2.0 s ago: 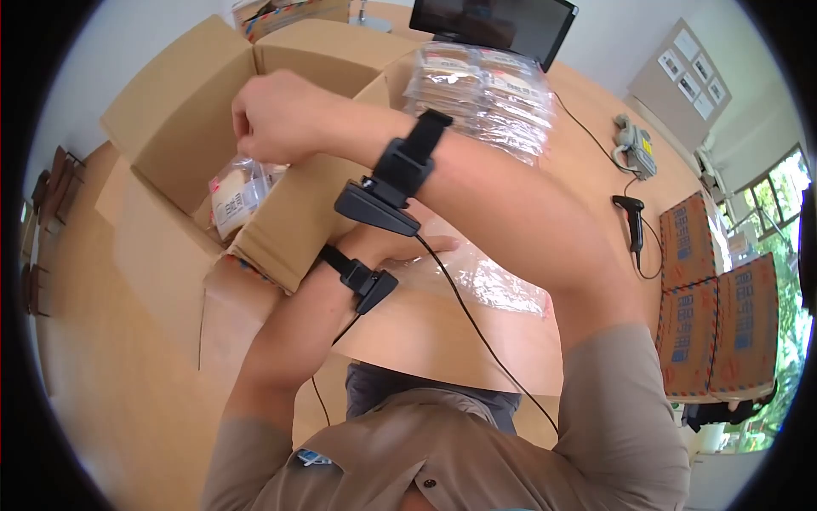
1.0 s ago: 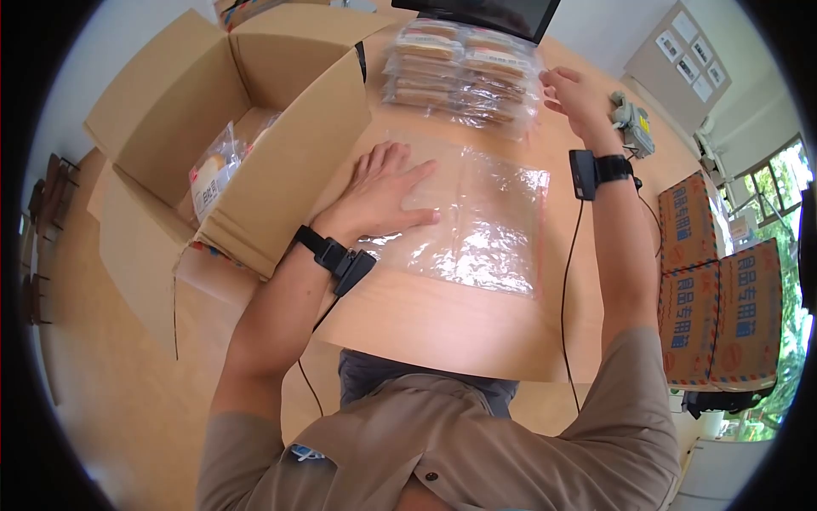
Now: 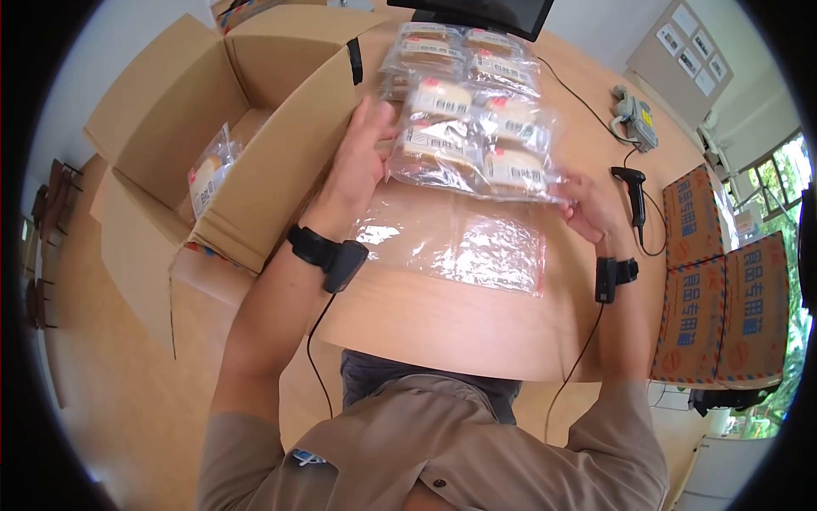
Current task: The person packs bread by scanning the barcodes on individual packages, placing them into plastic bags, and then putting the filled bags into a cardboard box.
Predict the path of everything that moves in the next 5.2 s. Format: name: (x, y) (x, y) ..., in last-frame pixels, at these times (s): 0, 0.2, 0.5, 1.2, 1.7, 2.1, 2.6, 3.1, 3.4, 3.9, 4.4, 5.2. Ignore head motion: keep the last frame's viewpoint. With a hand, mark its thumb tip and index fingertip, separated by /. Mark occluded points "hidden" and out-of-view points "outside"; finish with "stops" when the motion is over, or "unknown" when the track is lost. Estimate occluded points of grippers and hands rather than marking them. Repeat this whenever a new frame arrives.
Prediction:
clear plastic bag: (474, 141) (465, 175) (457, 200) (457, 214) (458, 215) (464, 205) (467, 242) (464, 211) (464, 213) (463, 214) (462, 215) (467, 245)
wrapped bread slice: (514, 121) (500, 152) (493, 172) (491, 179) (506, 184) (577, 54) (202, 191) (206, 178) (206, 178) (206, 178) (206, 178) hidden
wrapped bread slice: (516, 169) (502, 205) (493, 228) (490, 245) (490, 245) (490, 245) (490, 245) (490, 245) (490, 245) (492, 241) (575, 213) (196, 180)
wrapped bread slice: (442, 101) (432, 135) (430, 153) stops
wrapped bread slice: (437, 146) (431, 181) (420, 203) (423, 218) stops
left hand: (404, 125)/(373, 106) (408, 163)/(402, 123) (411, 174)/(420, 144) (439, 219)/(443, 162) (442, 221)/(443, 163) (441, 217)/(437, 160) (444, 221)/(443, 177) (440, 213)/(443, 161) (440, 213)/(440, 162) (439, 212)/(441, 162) (439, 213)/(440, 162) (436, 223)/(427, 162)
right hand: (553, 185)/(541, 169) (536, 219)/(526, 188) (533, 246)/(523, 209) (537, 204)/(532, 196) (541, 185)/(538, 190) (637, 26)/(624, 10) (207, 149)/(221, 149) (427, 64)/(438, 79) (564, 202)/(558, 207) (516, 222)/(510, 213) (596, 196)/(589, 191) (175, 145)/(183, 126)

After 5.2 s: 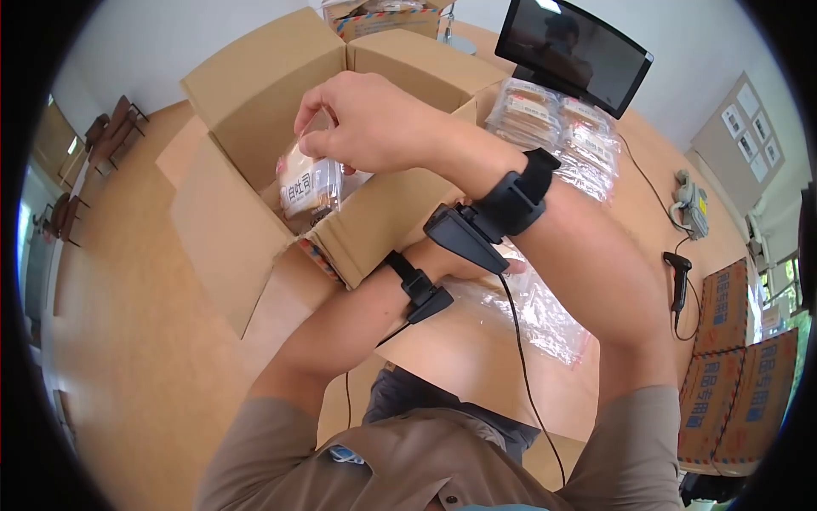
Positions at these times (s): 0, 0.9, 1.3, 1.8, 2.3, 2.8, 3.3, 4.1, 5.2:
clear plastic bag: (531, 301) (529, 273) (537, 272) (529, 271) (533, 272) (533, 271) (531, 270) (532, 307) (532, 275)
wrapped bread slice: (514, 216) (514, 216) (514, 216) (514, 216) (514, 216) (512, 218) (640, 264) (301, 176) (284, 164)
right hand: (306, 140)/(312, 123) (612, 277)/(603, 277) (596, 265)/(581, 251) (582, 268)/(576, 267) (556, 253)/(546, 247) (547, 243)/(543, 248) (677, 256)/(673, 262) (324, 128)/(345, 134) (574, 290)/(564, 283)

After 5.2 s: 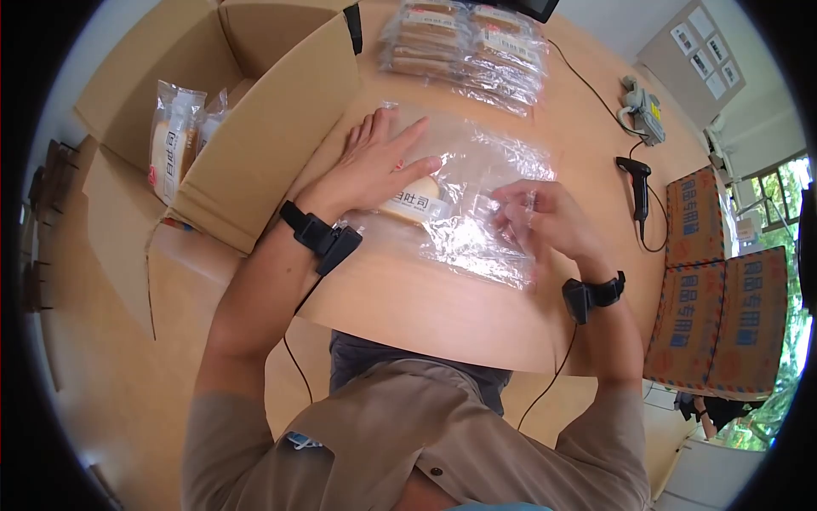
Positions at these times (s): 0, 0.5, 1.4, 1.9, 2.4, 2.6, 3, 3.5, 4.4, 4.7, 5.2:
clear plastic bag: (453, 195) (457, 191) (452, 188) (454, 228) (454, 228) (454, 228) (454, 228) (454, 228) (454, 228) (454, 228) hidden
clear plastic bag: (468, 32) (468, 32) (468, 32) (468, 32) (468, 32) (468, 32) (468, 32) (471, 30) (469, 163) (462, 184) (460, 202)
wrapped bread slice: (412, 201) (407, 207) (587, 32) (169, 147) (184, 157) (180, 148) stops
wrapped bread slice: (500, 19) (500, 19) (500, 19) (500, 19) (500, 19) (500, 19) (500, 19) (510, 22) (514, 141) (512, 164) (506, 178)
wrapped bread slice: (506, 47) (506, 47) (506, 47) (506, 47) (506, 47) (506, 47) (506, 47) (510, 42) (520, 185) (504, 222) (494, 235)
wrapped bread slice: (433, 6) (433, 6) (433, 6) (433, 6) (433, 6) (433, 6) (433, 6) (435, 10) (433, 119) (430, 131) (423, 139)
wrapped bread slice: (429, 22) (429, 22) (429, 22) (429, 22) (429, 22) (429, 22) (429, 22) (429, 28) (426, 173) (416, 188) (411, 203)
left hand: (431, 168)/(420, 124) (432, 163)/(424, 122) (412, 168)/(413, 132) (412, 168)/(401, 126) (418, 166)/(409, 133) (420, 177)/(406, 123) (424, 182)/(417, 123) (429, 196)/(429, 136) (417, 119)/(403, 83) (413, 125)/(408, 106) (432, 194)/(435, 138)
right hand: (511, 206)/(497, 200) (451, 203)/(448, 209) (694, 34)/(663, 9) (154, 118)/(182, 97) (173, 137)/(193, 108) (187, 130)/(203, 104) (524, 8)/(538, 29) (558, 50)/(550, 60) (544, 186)/(546, 162) (531, 221)/(540, 190) (552, 224)/(540, 218)

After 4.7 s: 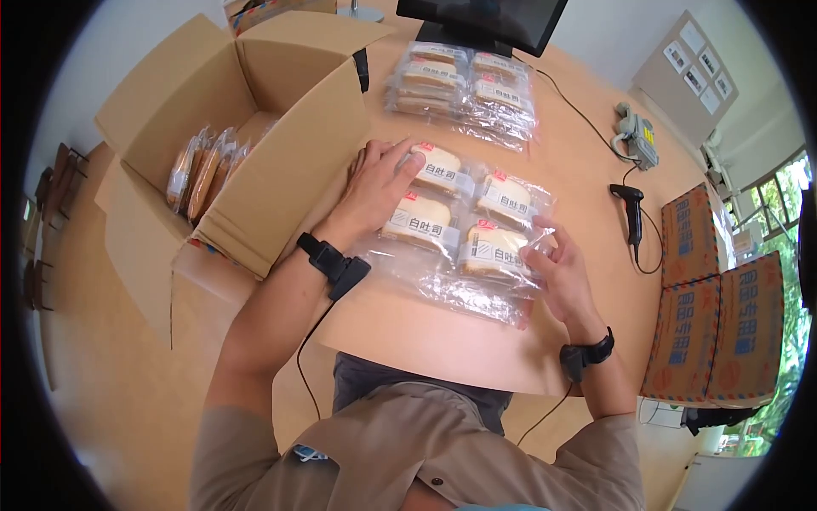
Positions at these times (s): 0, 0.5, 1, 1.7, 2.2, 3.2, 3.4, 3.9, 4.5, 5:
clear plastic bag: (462, 217) (462, 234) (461, 232) (454, 227) (455, 258) (461, 232) (461, 235) (462, 232) (450, 221) (446, 260)
wrapped bread slice: (507, 198) (502, 211) (499, 207) (567, 109) (199, 185) (211, 196) stops
wrapped bread slice: (498, 252) (488, 264) (488, 264) (488, 264) (488, 264) (488, 264) (488, 264) (503, 258) (397, 21) (202, 168)
left hand: (416, 164)/(411, 145) (433, 227)/(436, 175) (436, 228)/(434, 166) (429, 212)/(435, 169) (430, 218)/(431, 175) (428, 221)/(435, 174) (434, 230)/(437, 175) (431, 225)/(435, 173) (434, 236)/(437, 175) (432, 240)/(430, 182)
right hand: (524, 250)/(533, 221) (544, 252)/(534, 247) (525, 219)/(545, 205) (605, 96)/(590, 55) (197, 139)/(186, 118) (544, 256)/(540, 263) (533, 249)/(524, 243) (534, 250)/(533, 245) outside (203, 156)/(217, 128)

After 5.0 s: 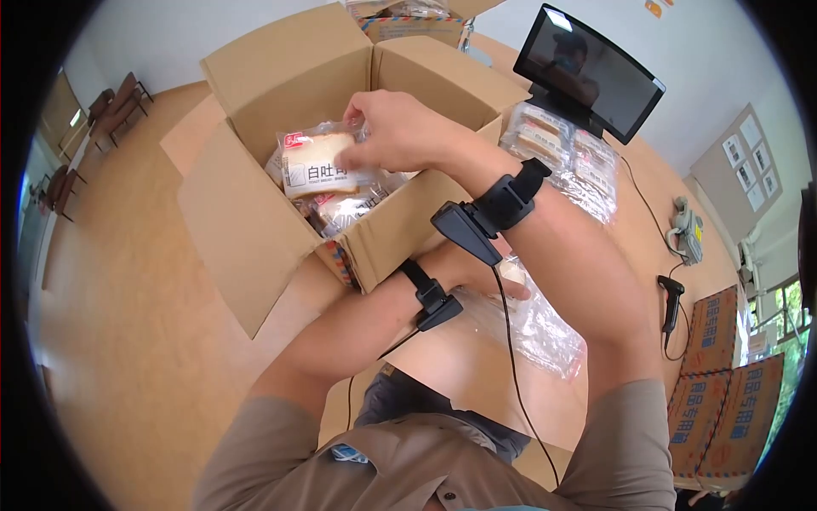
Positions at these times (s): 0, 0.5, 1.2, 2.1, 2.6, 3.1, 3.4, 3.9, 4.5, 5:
clear plastic bag: (530, 317) (545, 300) (571, 295) (559, 294) (557, 291) (543, 289) (540, 318) (542, 295) (574, 297) (569, 297)
wrapped bread slice: (517, 233) (517, 233) (517, 233) (541, 247) (662, 286) (438, 83) (341, 174) (354, 168) stops
left hand: (523, 297)/(529, 244) (523, 290)/(529, 228) (524, 271)/(525, 221) (519, 284)/(532, 222) (509, 271)/(528, 228) (520, 288)/(522, 233) (522, 289)/(522, 232) (518, 290)/(523, 233) (518, 265)/(522, 230) (512, 252)/(521, 230)
right hand: (340, 154)/(355, 131) (470, 182)/(483, 135) (573, 311)/(566, 291) (569, 272)/(563, 274) (692, 297)/(681, 292) (520, 85)/(498, 78) (369, 141)/(373, 132) (470, 138)/(472, 111) (616, 319)/(610, 323) (611, 302)/(613, 303)

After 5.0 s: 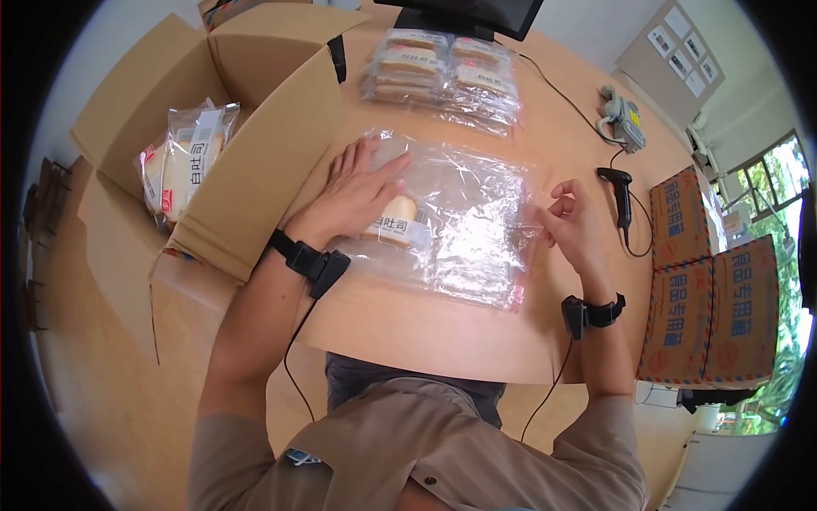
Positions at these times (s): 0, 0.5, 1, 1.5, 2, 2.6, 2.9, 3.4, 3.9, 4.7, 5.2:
clear plastic bag: (444, 220) (436, 218) (429, 215) (425, 217) (428, 215) (430, 218) (432, 218) (424, 231) stops
wrapped bread slice: (394, 221) (394, 221) (394, 221) (394, 221) (392, 225) (516, 228) (572, 241) (184, 70) (150, 181) (222, 108) (222, 108)
left hand: (397, 185)/(405, 158) (395, 183)/(402, 158) (406, 189)/(402, 158) (406, 189)/(402, 156) (392, 181)/(397, 149) (380, 180)/(386, 148) (383, 186)/(403, 151) (408, 216)/(405, 167) (402, 207)/(391, 156) (407, 216)/(405, 162) (406, 216)/(408, 165)
right hand: (538, 210)/(541, 210) (529, 209)/(533, 195) (496, 209)/(466, 203) (447, 228)/(433, 222) (435, 219)/(439, 220) (553, 217)/(561, 226) (615, 220)/(625, 228) outside (188, 217)/(149, 190) (235, 96)/(237, 60) (518, 62)/(524, 75)

